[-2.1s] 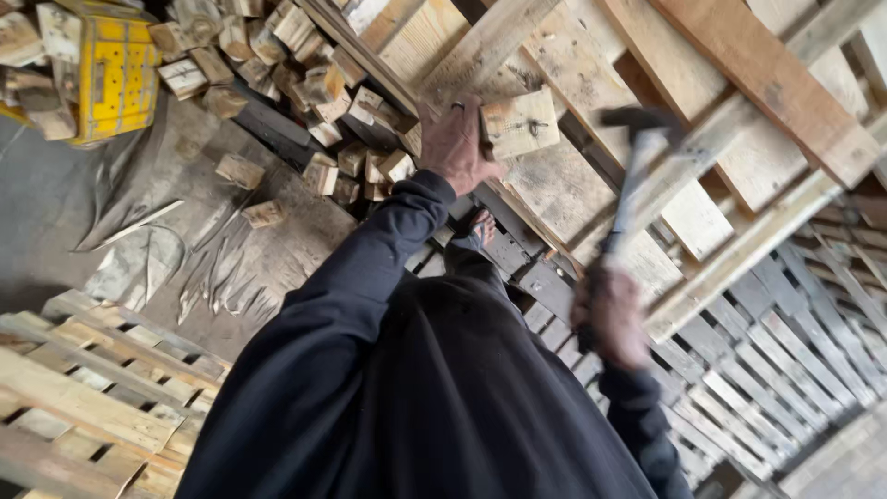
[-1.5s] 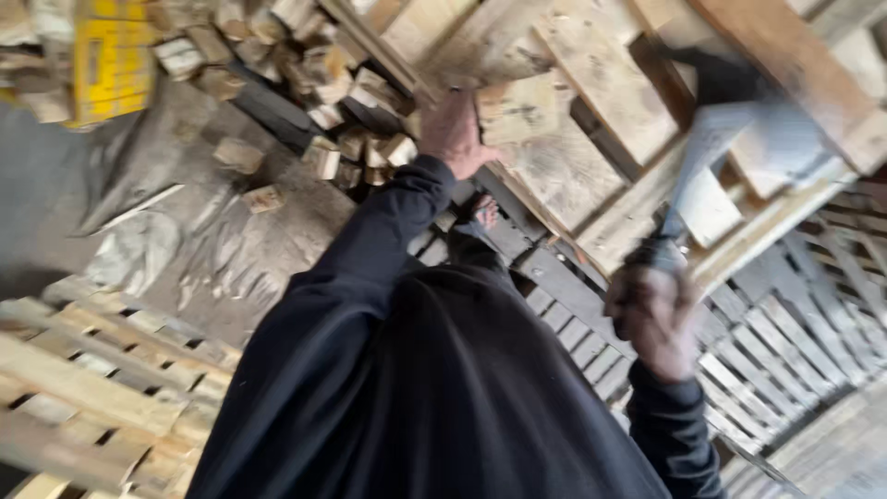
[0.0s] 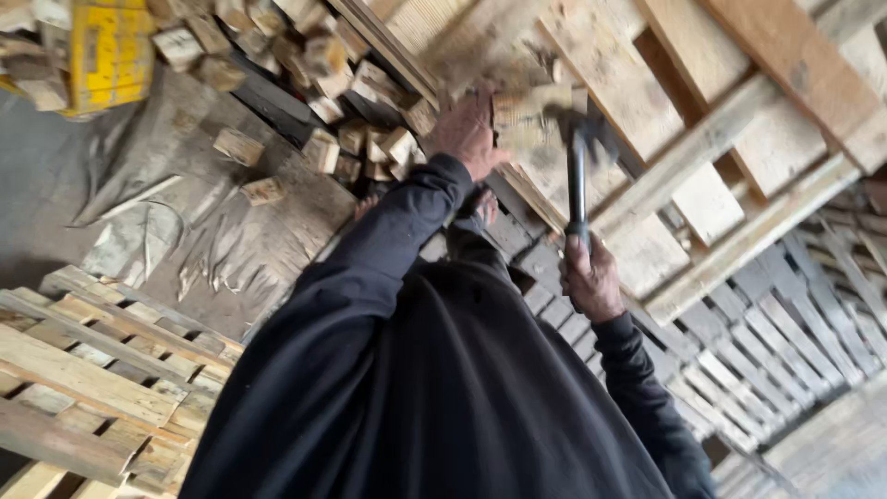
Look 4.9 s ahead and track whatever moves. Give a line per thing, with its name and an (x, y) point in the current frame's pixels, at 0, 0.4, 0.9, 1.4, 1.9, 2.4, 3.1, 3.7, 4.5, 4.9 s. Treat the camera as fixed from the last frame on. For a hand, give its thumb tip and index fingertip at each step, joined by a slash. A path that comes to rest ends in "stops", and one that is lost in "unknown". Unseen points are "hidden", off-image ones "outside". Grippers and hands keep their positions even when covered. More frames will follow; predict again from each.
claw hammer with black grip: (577, 194) (605, 190) (605, 203) (627, 197) (605, 211) (609, 207) (816, 277) (858, 320) (676, 150) (691, 146)
wooden block with dark nail stains: (527, 114) (536, 105) (543, 121) (547, 116) (547, 128) (549, 128) (561, 124) (560, 122) (546, 81) (627, 84)
greyish wooden block: hidden hidden hidden hidden hidden hidden hidden hidden (567, 124) (538, 120)
left hand: (515, 155)/(486, 75) (530, 150)/(501, 89) (494, 85)/(537, 147) (542, 180)/(504, 86) (541, 173)/(520, 107) (541, 170)/(519, 101) (535, 165)/(516, 91) (536, 162)/(515, 86) (539, 112)/(506, 69) (604, 131)/(588, 53)
right hand: (571, 241)/(566, 253) (591, 248)/(570, 256) (578, 232)/(557, 248) (597, 249)/(579, 257) (612, 265)/(594, 266) (609, 256)/(600, 261) (751, 287)/(724, 278) (843, 344)/(787, 281) (641, 215)/(633, 218) (678, 200)/(705, 188)

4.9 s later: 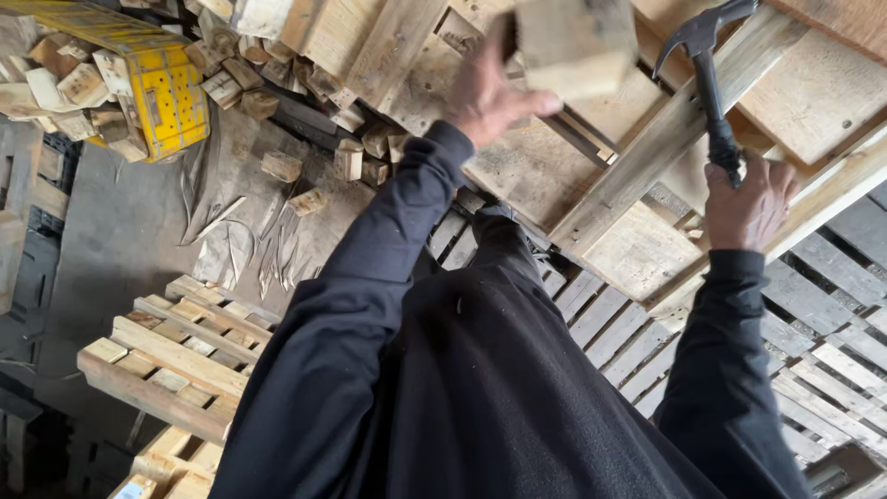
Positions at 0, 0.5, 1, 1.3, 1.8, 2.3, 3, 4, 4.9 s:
claw hammer with black grip: (711, 97) (714, 122) (714, 122) (714, 122) (714, 122) (714, 122) (714, 122) (708, 106) (498, 298)
wooden block with dark nail stains: (572, 46) (545, 117) (495, 151) (500, 145) stops
greyish wooden block: (492, 104) (477, 102) (444, 121) (451, 124) (423, 112) (423, 112) hidden hidden hidden
yellowish wooden block with nail holes: hidden hidden hidden hidden hidden outside (482, 124) (465, 115) (495, 116)
left hand: (556, 107)/(528, 17) (472, 141)/(470, 72) (417, 147)/(444, 90) (441, 167)/(454, 76) (520, 123)/(498, 95) (492, 110)/(491, 94) (454, 179)/(438, 62) (460, 152)/(428, 79) (478, 157)/(456, 82)
right hand: (708, 168)/(746, 147) (541, 150)/(568, 84) (485, 180)/(519, 132) (484, 181)/(523, 109) (588, 427)/(524, 180) outside (480, 179)/(509, 95) (699, 165)/(724, 154) (543, 306)/(540, 296)

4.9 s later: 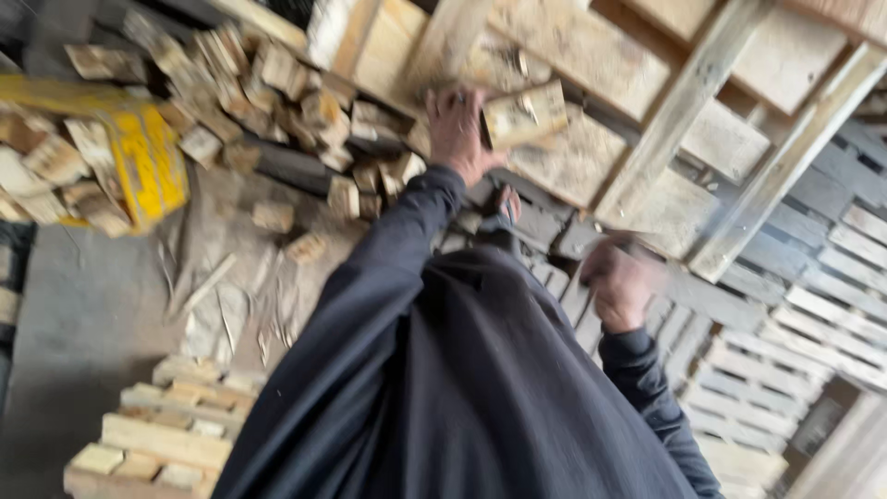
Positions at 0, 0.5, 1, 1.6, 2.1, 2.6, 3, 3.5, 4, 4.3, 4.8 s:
claw hammer with black grip: (631, 249) (624, 247) (760, 292) (580, 190) (567, 195) (569, 199) (623, 210) (602, 205) (556, 212) (558, 202) (552, 204)
yellowish wooden block with nail holes: (525, 116) (532, 116) (532, 116) (532, 112) (524, 132) (526, 139) (516, 136) (464, 115) (480, 154) (495, 144) (502, 137)
left hand: (510, 157)/(487, 91) (513, 159)/(490, 90) (514, 160)/(490, 95) (512, 158)/(503, 87) (508, 169)/(524, 103) (504, 164)/(530, 103) (493, 159)/(519, 102) (488, 160)/(413, 130) (494, 209)/(449, 119) (499, 190)/(484, 95) (523, 189)/(457, 110)
right hand: (655, 255)/(642, 251) (672, 248)/(650, 239) (701, 293)/(675, 273) (577, 229)/(564, 246) (556, 234)/(555, 246) (563, 236)/(547, 246) (579, 248)/(562, 249) (578, 247)/(570, 261) (553, 251)/(549, 267) (554, 233)/(550, 248) (545, 235)/(538, 250)

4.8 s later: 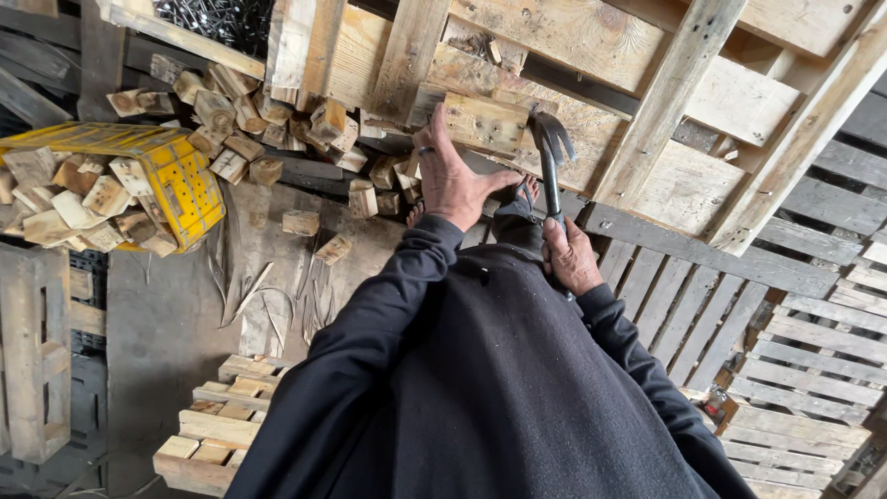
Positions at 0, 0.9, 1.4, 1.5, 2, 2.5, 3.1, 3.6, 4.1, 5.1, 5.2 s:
claw hammer with black grip: (550, 187) (573, 191) (560, 190) (562, 179) (592, 57) (654, 2) hidden hidden hidden hidden hidden
wooden block with dark nail stains: (523, 125) (523, 125) (523, 125) (523, 125) (523, 125) (523, 125) (523, 125) (494, 70) (530, 163) (585, 179) (554, 161)
yellowish wooden block with nail holes: (485, 125) (498, 107) (492, 116) (493, 113) (483, 113) (507, 101) (643, 167) (570, 166) (580, 172) (506, 137) (506, 140)
left hand: (516, 176)/(434, 104) (495, 145)/(468, 79) (488, 147)/(464, 87) (487, 150)/(462, 89) (479, 150)/(445, 84) (490, 125)/(470, 99) (505, 160)/(539, 70) (488, 116)/(450, 37) (511, 211)/(496, 142) (468, 156)/(500, 108) (471, 157)/(503, 104)
right hand: (548, 221)/(546, 235) (591, 226)/(586, 239) (564, 226)/(564, 239) (562, 227)/(561, 241) (614, 104)/(629, 102) (602, 87)/(591, 54) (636, 202)/(692, 165) (559, 197)/(591, 151) (564, 221)/(608, 163) (578, 205)/(614, 160) (567, 195)/(584, 143)

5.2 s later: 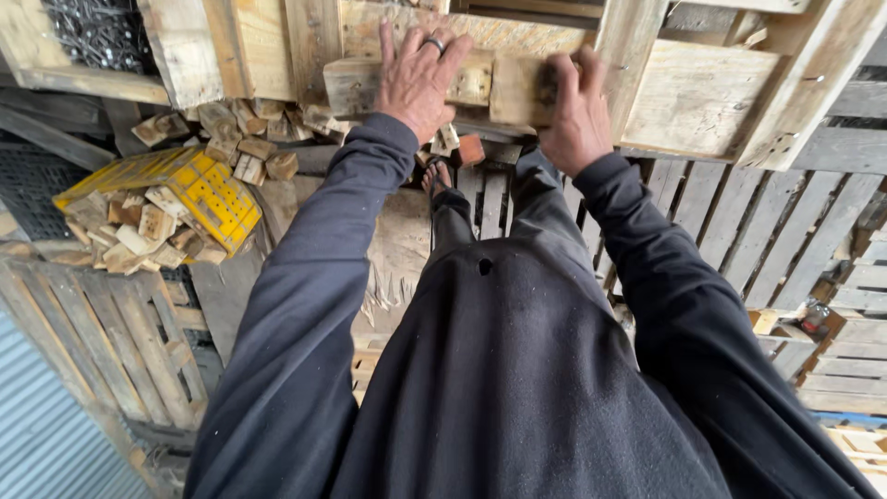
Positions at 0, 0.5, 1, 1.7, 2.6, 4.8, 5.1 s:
wooden block with dark nail stains: (531, 90) (581, 104) (723, 132) (735, 115) stops
greyish wooden block: (352, 86) (352, 86) (352, 86) (352, 86) (361, 69) (370, 75) (370, 75)
yellowish wooden block with nail holes: (464, 79) (462, 76) (555, 105) (544, 97) (544, 97) (518, 92) (508, 90)
left hand: (443, 106)/(461, 31) (452, 123)/(459, 41) (537, 140)/(559, 72) (453, 130)/(392, 64) (391, 87)/(391, 76) (590, 47)/(578, 31) (582, 38)/outside
right hand: (566, 124)/(569, 55) (602, 137)/(629, 71) (744, 163)/(776, 108) (539, 158)/(565, 72) (398, 94)/(390, 5) unknown

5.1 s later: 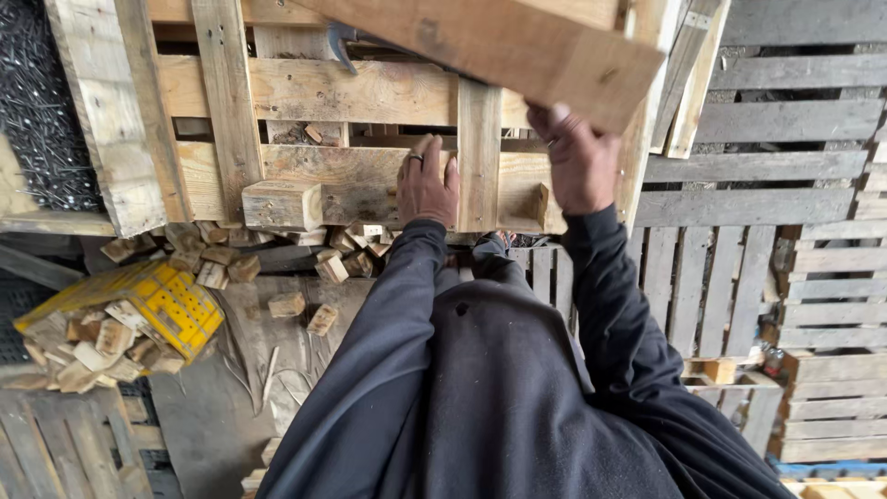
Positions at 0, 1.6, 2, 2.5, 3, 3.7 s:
yellowish wooden block with nail holes: (405, 202) (428, 228) hidden hidden hidden hidden
long reddish-brown plank: (485, 42) (372, 212) (377, 218) (439, 200) (426, 211) (459, 191)
left hand: (454, 162)/(438, 136) (362, 230)/(343, 165) (368, 250)/(364, 184) (432, 244)/(430, 161) (521, 262)/(557, 185) (526, 205)/(533, 185)
right hand: (562, 104)/(564, 83) (527, 216)/(521, 217) (519, 251)/(530, 234) (571, 233)/(604, 212) (543, 244)/(579, 192) (544, 236)/(565, 192)

